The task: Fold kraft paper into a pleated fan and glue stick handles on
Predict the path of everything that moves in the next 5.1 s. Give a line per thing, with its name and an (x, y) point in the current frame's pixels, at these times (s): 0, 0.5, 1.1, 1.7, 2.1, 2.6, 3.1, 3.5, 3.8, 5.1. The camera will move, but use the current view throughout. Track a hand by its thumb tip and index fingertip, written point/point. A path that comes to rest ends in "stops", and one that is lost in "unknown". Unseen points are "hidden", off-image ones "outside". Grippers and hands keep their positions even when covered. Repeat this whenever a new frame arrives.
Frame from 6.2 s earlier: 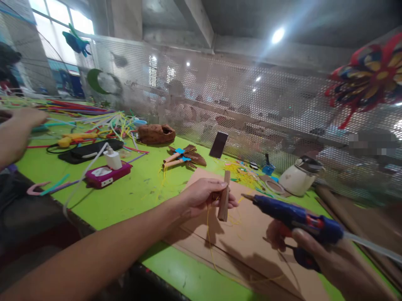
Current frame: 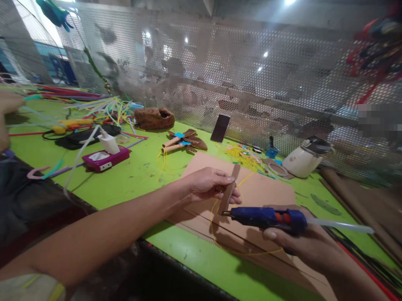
blue hot glue gun: (270, 219) (271, 214) (269, 217) (275, 216) (285, 218) (279, 173) (262, 181) (270, 185) stops
pleated kraft paper strip tied with yellow string: (229, 190) (228, 190) (227, 190) (228, 190) (227, 187) (228, 189) (229, 188) (231, 187) (236, 194) (231, 174)
left hand: (234, 182)/(236, 188) (234, 181)/(235, 188) (232, 182)/(234, 189) (233, 183)/(235, 189) (232, 180)/(232, 185) (233, 181)/(231, 186) (234, 181)/(231, 186) (234, 180)/(239, 187) (240, 184)/(250, 190) (235, 171)/(236, 177)
right hand: (260, 230)/(275, 237) (262, 226)/(272, 235) (261, 228)/(279, 237) (264, 227)/(272, 235) (278, 226)/(280, 233) (272, 179)/(275, 179) (272, 187)/(267, 184) (252, 188)/(247, 198) (251, 193)/(239, 184) (231, 190)/(229, 203)

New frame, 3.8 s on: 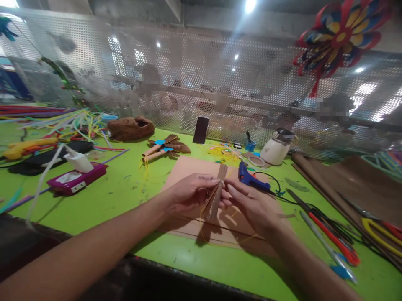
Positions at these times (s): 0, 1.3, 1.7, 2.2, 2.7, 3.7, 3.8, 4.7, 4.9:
pleated kraft paper strip tied with yellow string: (217, 192) (210, 174) (210, 175) (209, 178) (207, 176) (212, 176) stops
left hand: (219, 183)/(228, 186) (213, 171)/(215, 177) (213, 172)/(215, 177) (210, 173)/(214, 178) (206, 168)/(211, 173) (218, 178)/(217, 180) (217, 177)/(215, 179) stops
right hand: (229, 189)/(219, 182) (211, 190)/(213, 202) (214, 192)/(215, 205) (213, 195)/(216, 207) (224, 187)/(219, 202) (213, 187)/(217, 208) (213, 189)/(216, 208) (211, 197)/(215, 213) (212, 193)/(214, 211)

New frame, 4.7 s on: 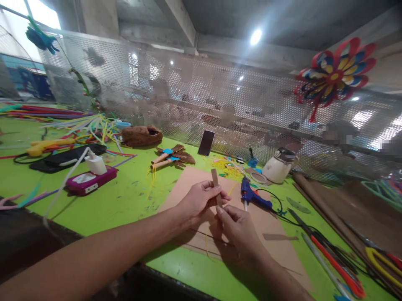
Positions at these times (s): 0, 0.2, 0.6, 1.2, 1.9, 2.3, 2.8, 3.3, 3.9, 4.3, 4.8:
blue hot glue gun: (251, 194) (251, 194) (251, 194) (251, 194) (251, 194) (251, 194) (249, 192) (258, 184) (259, 194) (251, 198) (250, 198)
pleated kraft paper strip tied with yellow string: (217, 189) (218, 188) (216, 197) (224, 206) (222, 208) (221, 202) (216, 198) stops
left hand: (223, 190)/(221, 192) (223, 188)/(223, 193) (215, 175)/(220, 183) (229, 193)/(231, 201) (228, 197)/(229, 205) (225, 189)/(227, 198) (220, 188)/(222, 197) (216, 185)/(218, 192) (215, 186)/(217, 192) (217, 186)/(218, 193) (220, 187)/(218, 193)
right hand: (217, 208)/(220, 225) (219, 205)/(219, 223) (219, 213)/(219, 233) (236, 204)/(232, 203) (252, 196)/(250, 202) (245, 200)/(241, 201) (259, 197)/(255, 195) (257, 192)/(256, 187) (265, 207)/(258, 212) (256, 214)/(251, 217) (256, 212)/(253, 220)

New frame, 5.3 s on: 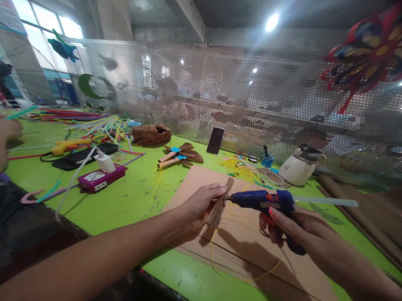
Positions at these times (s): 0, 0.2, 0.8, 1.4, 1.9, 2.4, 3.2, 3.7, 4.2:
right hand: (269, 213)/(266, 232) (269, 207)/(264, 230) (268, 209)/(265, 231) (270, 209)/(267, 232) (268, 209)/(265, 231) (267, 210)/(263, 230) (269, 204)/(264, 226) (260, 215)/(260, 236) (262, 214)/(261, 238)

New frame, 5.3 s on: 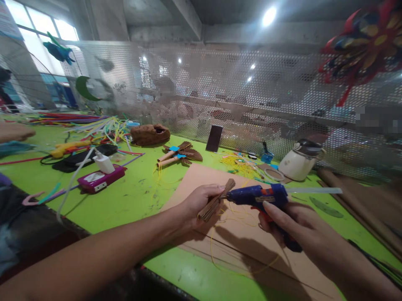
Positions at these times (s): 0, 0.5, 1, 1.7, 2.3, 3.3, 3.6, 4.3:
blue hot glue gun: (261, 196) (266, 194) (261, 195) (257, 196) (253, 202) (283, 179) (275, 180) (264, 195)
pleated kraft paper strip tied with yellow string: (217, 200) (217, 198) (217, 198) (217, 198) (216, 198) (213, 193) (221, 195) (226, 199)
left hand: (225, 189)/(226, 195) (224, 188)/(224, 195) (223, 186)/(223, 194) (224, 187)/(226, 193) (223, 185)/(226, 194) (218, 181)/(218, 188) (224, 186)/(221, 190) (231, 192)/(227, 196)
right hand: (263, 205)/(267, 231) (268, 202)/(267, 226) (263, 204)/(261, 225) (260, 206)/(259, 225) (257, 212)/(256, 234) (282, 187)/(274, 200) (270, 187)/(271, 186) (222, 208)/(225, 221)

